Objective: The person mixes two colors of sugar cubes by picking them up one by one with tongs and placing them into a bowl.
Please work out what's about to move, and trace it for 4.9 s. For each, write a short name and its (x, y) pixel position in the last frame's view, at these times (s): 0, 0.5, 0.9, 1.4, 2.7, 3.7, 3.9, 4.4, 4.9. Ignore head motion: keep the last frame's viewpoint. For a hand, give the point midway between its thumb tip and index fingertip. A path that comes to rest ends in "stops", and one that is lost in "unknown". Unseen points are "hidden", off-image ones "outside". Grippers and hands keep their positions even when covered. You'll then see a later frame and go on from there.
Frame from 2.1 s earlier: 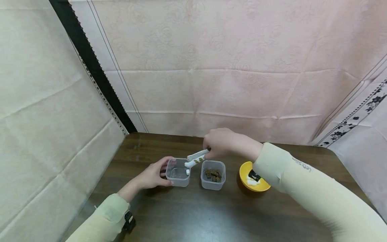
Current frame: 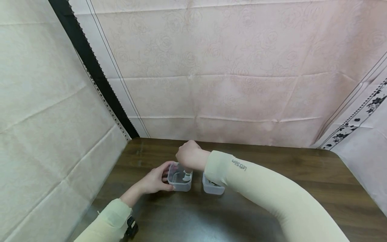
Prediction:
small white patterned tongs: (187, 174) (187, 176) (187, 174) (187, 171) (213, 159) (253, 163) (258, 164) (260, 170) (259, 173)
white sugar cube: hidden hidden hidden (186, 175) (203, 165) (240, 165) (245, 167) (249, 172) (248, 175)
right hand: (186, 165) (187, 167) (187, 167) (191, 163) (225, 160) (264, 167) (269, 169) (270, 175) (265, 178)

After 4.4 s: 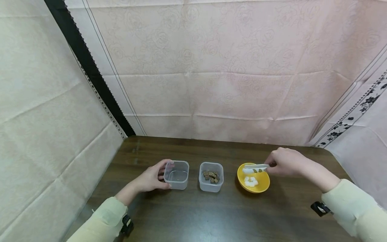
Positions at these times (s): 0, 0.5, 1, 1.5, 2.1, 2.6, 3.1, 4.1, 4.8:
small white patterned tongs: (256, 168) (255, 171) (255, 171) (260, 169) (265, 167) (265, 167) (265, 168) (261, 170) (256, 170)
left hand: (171, 175) (171, 174) (171, 173) (167, 169) (179, 161) (194, 164) (201, 168) (202, 173) (203, 173)
right hand: (265, 173) (261, 176) (261, 176) (269, 175) (274, 172) (277, 173) (276, 174) (270, 176) (266, 175)

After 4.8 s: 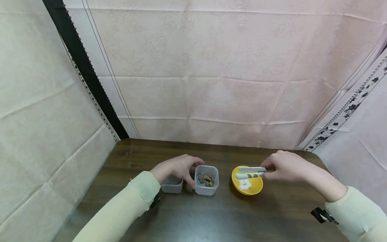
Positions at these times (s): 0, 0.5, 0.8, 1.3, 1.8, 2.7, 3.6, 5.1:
small white patterned tongs: (252, 172) (250, 172) (250, 172) (242, 172) (230, 172) (214, 172) (210, 174) (207, 176)
right hand: (261, 177) (259, 176) (259, 176) (252, 176) (240, 176) (222, 174) (218, 175) (216, 173)

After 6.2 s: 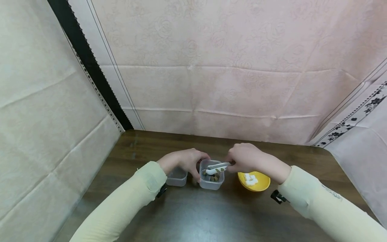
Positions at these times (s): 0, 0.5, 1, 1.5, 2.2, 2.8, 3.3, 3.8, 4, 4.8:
small white patterned tongs: (219, 167) (230, 166) (246, 166) (260, 167) (262, 169) (261, 167) (244, 163) (227, 167) (222, 168) (213, 168)
brown sugar cube: (208, 169) (217, 167) (231, 165) (247, 166) (250, 169) (251, 174) stops
right hand: (229, 169) (241, 169) (259, 169) (275, 171) (271, 174) (270, 172) (256, 169) (239, 170) (233, 170) (222, 169)

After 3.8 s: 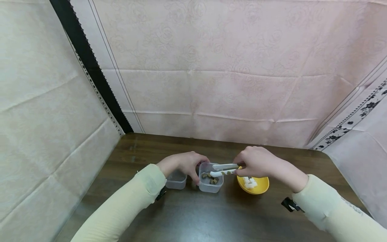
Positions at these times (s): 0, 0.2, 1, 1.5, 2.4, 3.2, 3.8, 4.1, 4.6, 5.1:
small white patterned tongs: (226, 169) (221, 170) (212, 171) (211, 171) (213, 170) (231, 168) (252, 168) (260, 170) (265, 172) (266, 174)
brown sugar cube: (204, 175) (204, 175) hidden hidden (204, 172) (217, 167) (237, 167) (246, 167) (253, 171) (254, 174)
right hand: (237, 172) (232, 172) (221, 171) (219, 171) (221, 171) (241, 171) (265, 174) (270, 175) (275, 177) (275, 179)

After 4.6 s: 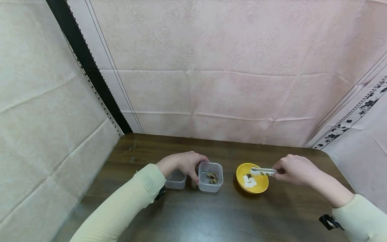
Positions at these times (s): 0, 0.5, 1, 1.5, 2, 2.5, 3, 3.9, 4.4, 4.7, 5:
small white patterned tongs: (264, 171) (265, 173) (264, 170) (262, 170) (252, 169) (235, 168) (223, 169) (215, 170) stops
right hand: (274, 176) (274, 178) (273, 175) (270, 175) (265, 174) (248, 173) (236, 171) (225, 171) stops

